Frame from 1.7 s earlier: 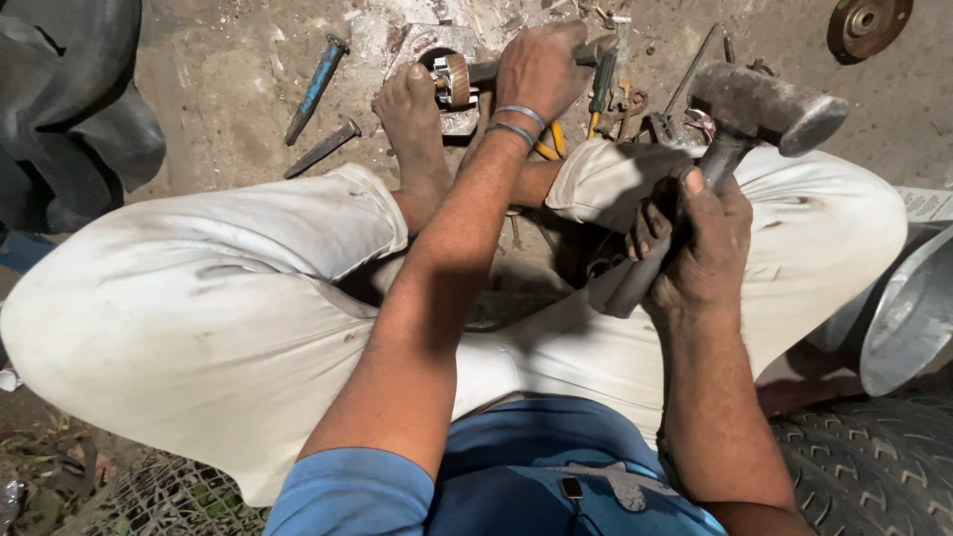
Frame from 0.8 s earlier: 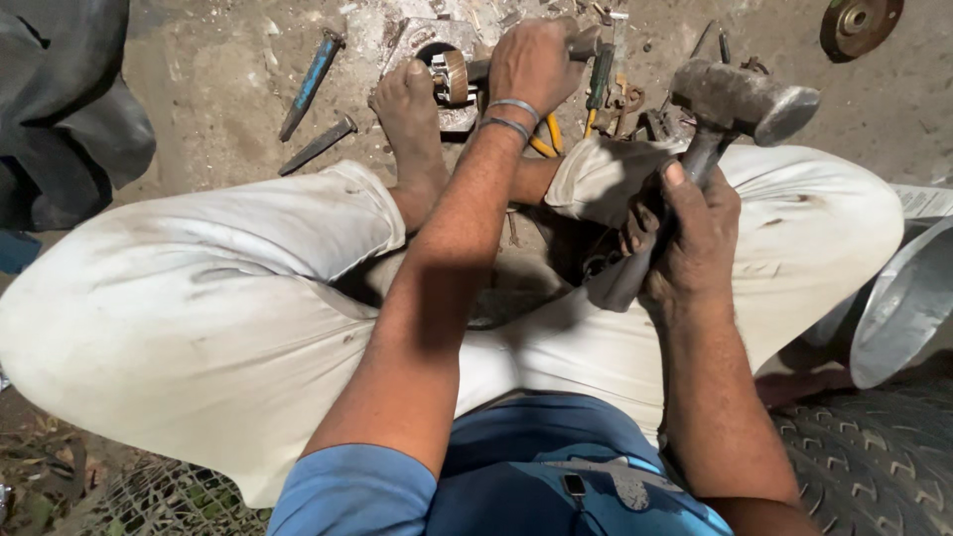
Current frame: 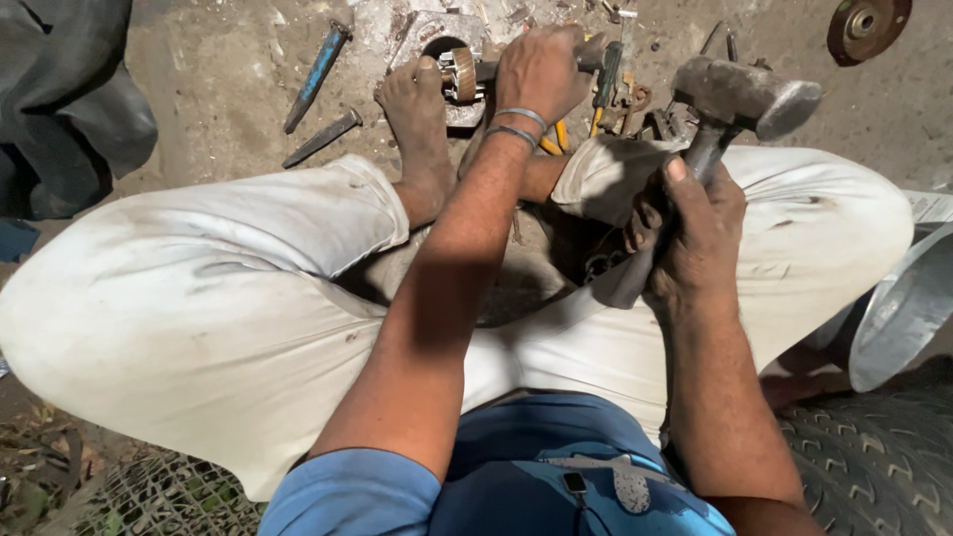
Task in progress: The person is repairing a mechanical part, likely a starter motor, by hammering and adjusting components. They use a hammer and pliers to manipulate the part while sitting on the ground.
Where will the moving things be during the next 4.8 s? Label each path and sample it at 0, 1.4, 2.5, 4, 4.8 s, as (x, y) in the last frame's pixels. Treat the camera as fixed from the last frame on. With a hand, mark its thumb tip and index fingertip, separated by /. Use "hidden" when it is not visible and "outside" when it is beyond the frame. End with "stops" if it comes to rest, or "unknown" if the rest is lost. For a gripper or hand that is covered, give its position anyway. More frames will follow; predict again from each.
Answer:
heavy steel hammer: (707, 146) (612, 137) (662, 162) (648, 149) (831, 177)
left hand: (572, 67)/(576, 52) (566, 81)/(575, 68) (583, 51)/(562, 64) (582, 72)/(574, 72) (562, 76)/(572, 56)
right hand: (673, 161)/(673, 174) (580, 155)/(584, 169) (624, 169)/(625, 185) (610, 162)/(614, 176) (835, 125)/(791, 133)

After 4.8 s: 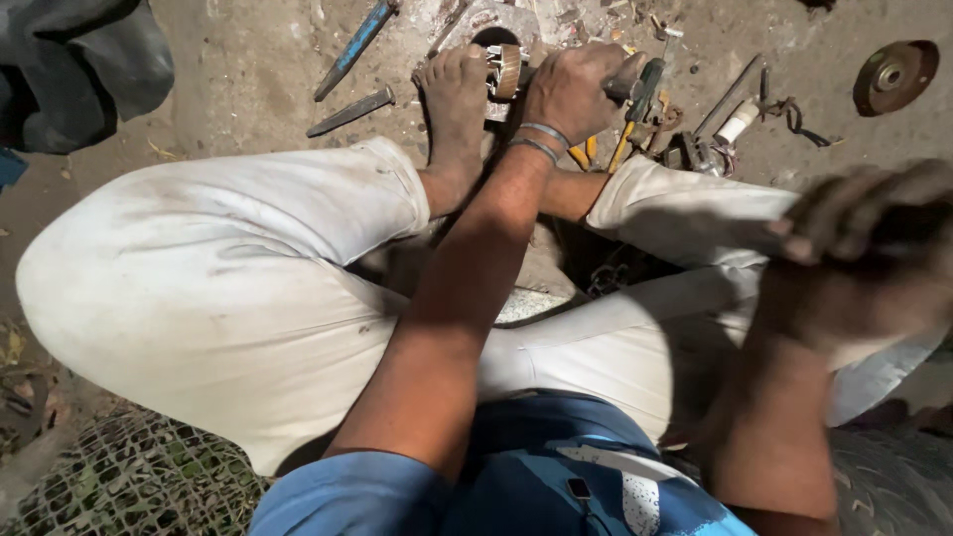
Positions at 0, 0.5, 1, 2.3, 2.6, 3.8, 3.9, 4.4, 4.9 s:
heavy steel hammer: (879, 231) (712, 214) (694, 201) (681, 200) (679, 199) (678, 203) (678, 203) (680, 202) (841, 298)
dark steel chisel: (575, 82) (578, 99) (574, 97) (569, 92) (570, 90) (570, 102) stops
left hand: (605, 86)/(619, 67) (612, 103)/(618, 95) (604, 104)/(615, 87) (599, 96)/(603, 88) (597, 95)/(609, 81) (596, 106)/(611, 91) (598, 107)/(613, 90) (600, 101)/(611, 85) (602, 103)/(603, 96)
right hand: (893, 182)/(844, 182) (660, 211)/(659, 229) (653, 199)/(643, 203) (640, 201)/(639, 215) (639, 202)/(637, 214) (640, 205)/(640, 222) (641, 205)/(640, 222) (643, 205)/(641, 219) (771, 218)/(765, 229)

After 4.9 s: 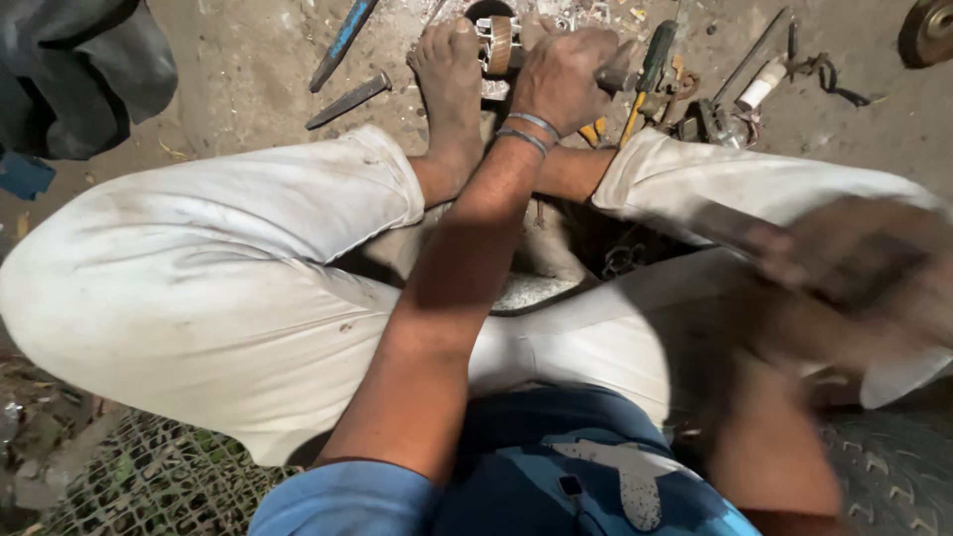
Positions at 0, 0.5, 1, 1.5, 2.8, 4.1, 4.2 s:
heavy steel hammer: (864, 272) (699, 176) (691, 172) (694, 171) (701, 157) (672, 153) (672, 152)
dark steel chisel: (572, 69) (574, 70) (573, 53) (573, 57) (571, 46) stops
left hand: (606, 69)/(606, 61) (612, 75)/(618, 58) (618, 52)/(614, 44) (606, 58)/(614, 41) (607, 39)/(607, 27) (602, 48)/(616, 22) (600, 49)/(615, 22)
right hand: (781, 185)/(777, 197) (640, 181)/(641, 191) (635, 178)/(635, 177) (637, 178)/(637, 173) (644, 163)/(641, 166) (619, 161)/(621, 161) (620, 161)/(622, 161)

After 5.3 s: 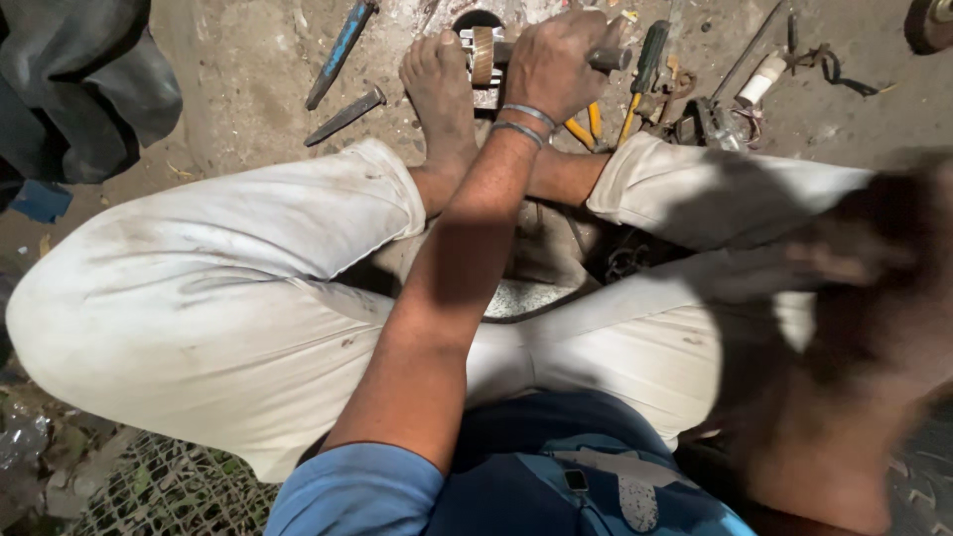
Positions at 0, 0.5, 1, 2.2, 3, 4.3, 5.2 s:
heavy steel hammer: (893, 238) (677, 160) (677, 183) (672, 182) (698, 213) (705, 192) (692, 175)
dark steel chisel: (560, 57) (540, 49) hidden (416, 50) (423, 49) outside (580, 51)
left hand: (595, 54)/(601, 37) (574, 55)/(584, 31) unknown
right hand: (794, 196)/(802, 217) (625, 193)/(627, 194) (640, 194)/(621, 203) (627, 192)/(620, 210) (646, 217)/(636, 234) (663, 199)/(653, 217) (651, 179)/(655, 199)

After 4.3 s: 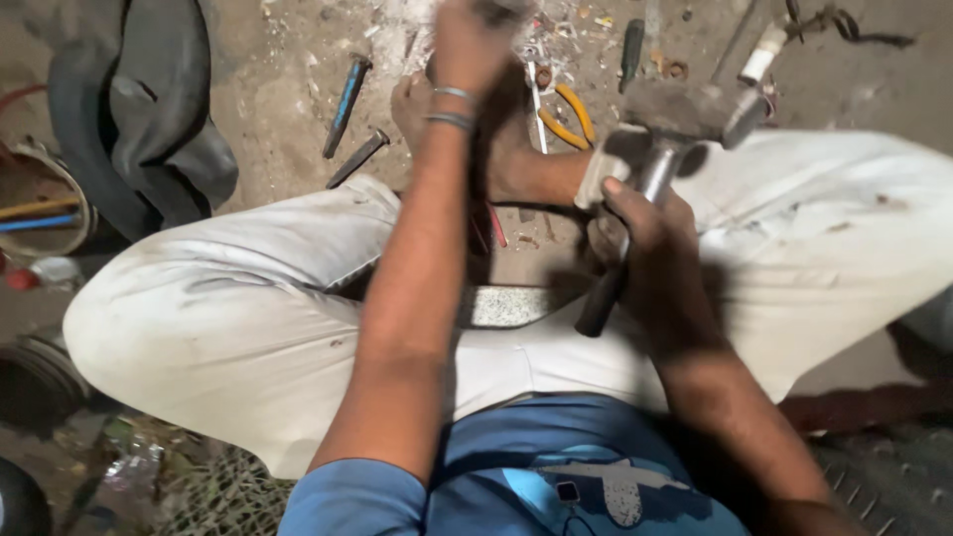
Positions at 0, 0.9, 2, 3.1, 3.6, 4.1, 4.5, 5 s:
heavy steel hammer: (658, 171) (652, 158) (649, 161) (650, 123) stops
dark steel chisel: (491, 15) (556, 64) (553, 63) (566, 72) (558, 74) stops
left hand: (521, 6)/outside (591, 59)/(610, 41) (585, 63)/(595, 46) (589, 75)/(601, 58) (583, 74)/(588, 58) (585, 74)/(590, 51) (580, 73)/(584, 51) (582, 68)/(587, 44)
right hand: (616, 185)/(614, 204) (611, 168)/(623, 188) (606, 173)/(609, 182) (600, 146)/(608, 152) stops

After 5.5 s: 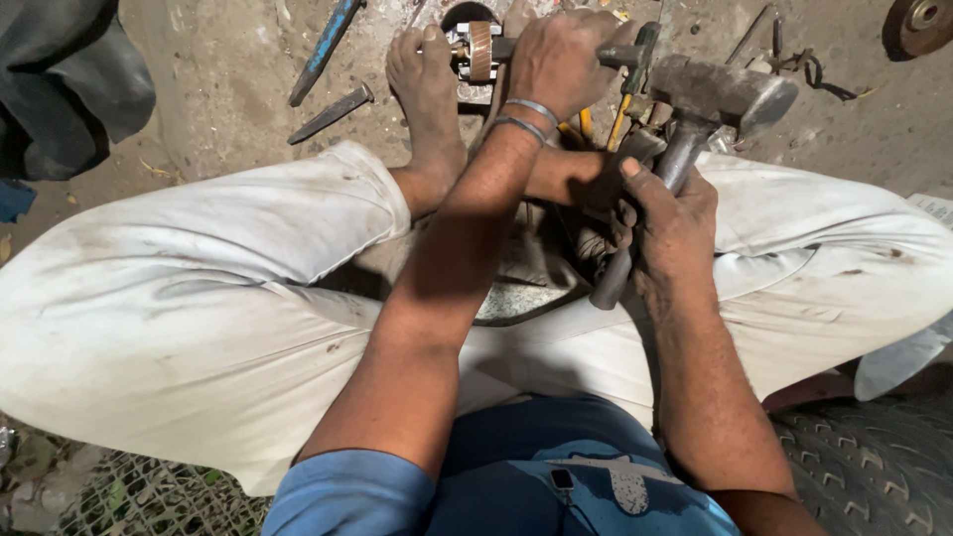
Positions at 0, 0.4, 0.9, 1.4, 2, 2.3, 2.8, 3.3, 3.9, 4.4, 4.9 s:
heavy steel hammer: (683, 149) (680, 149) (681, 138) (680, 141) (682, 149) (684, 149) (660, 115) (727, 124) (673, 111) (670, 117) (884, 193)
left hand: (605, 61)/(613, 25) (604, 62)/(607, 25) (605, 37)/(602, 18) (606, 50)/(616, 31) (604, 62)/(611, 39) (601, 60)/(611, 34) (602, 45)/(607, 16) (596, 52)/(605, 30) (586, 45)/(591, 26) (581, 43)/(588, 32) (587, 51)/(592, 38)
right hand: (630, 163)/(634, 175) (627, 163)/(633, 177) (626, 151)/(632, 157) (626, 158)/(630, 162) (632, 160)/(636, 166) (631, 160)/(635, 163) (610, 124)/(623, 140) (660, 124)/(668, 158) (617, 131)/(630, 141) (612, 125)/(627, 139) (849, 143)/(809, 164)

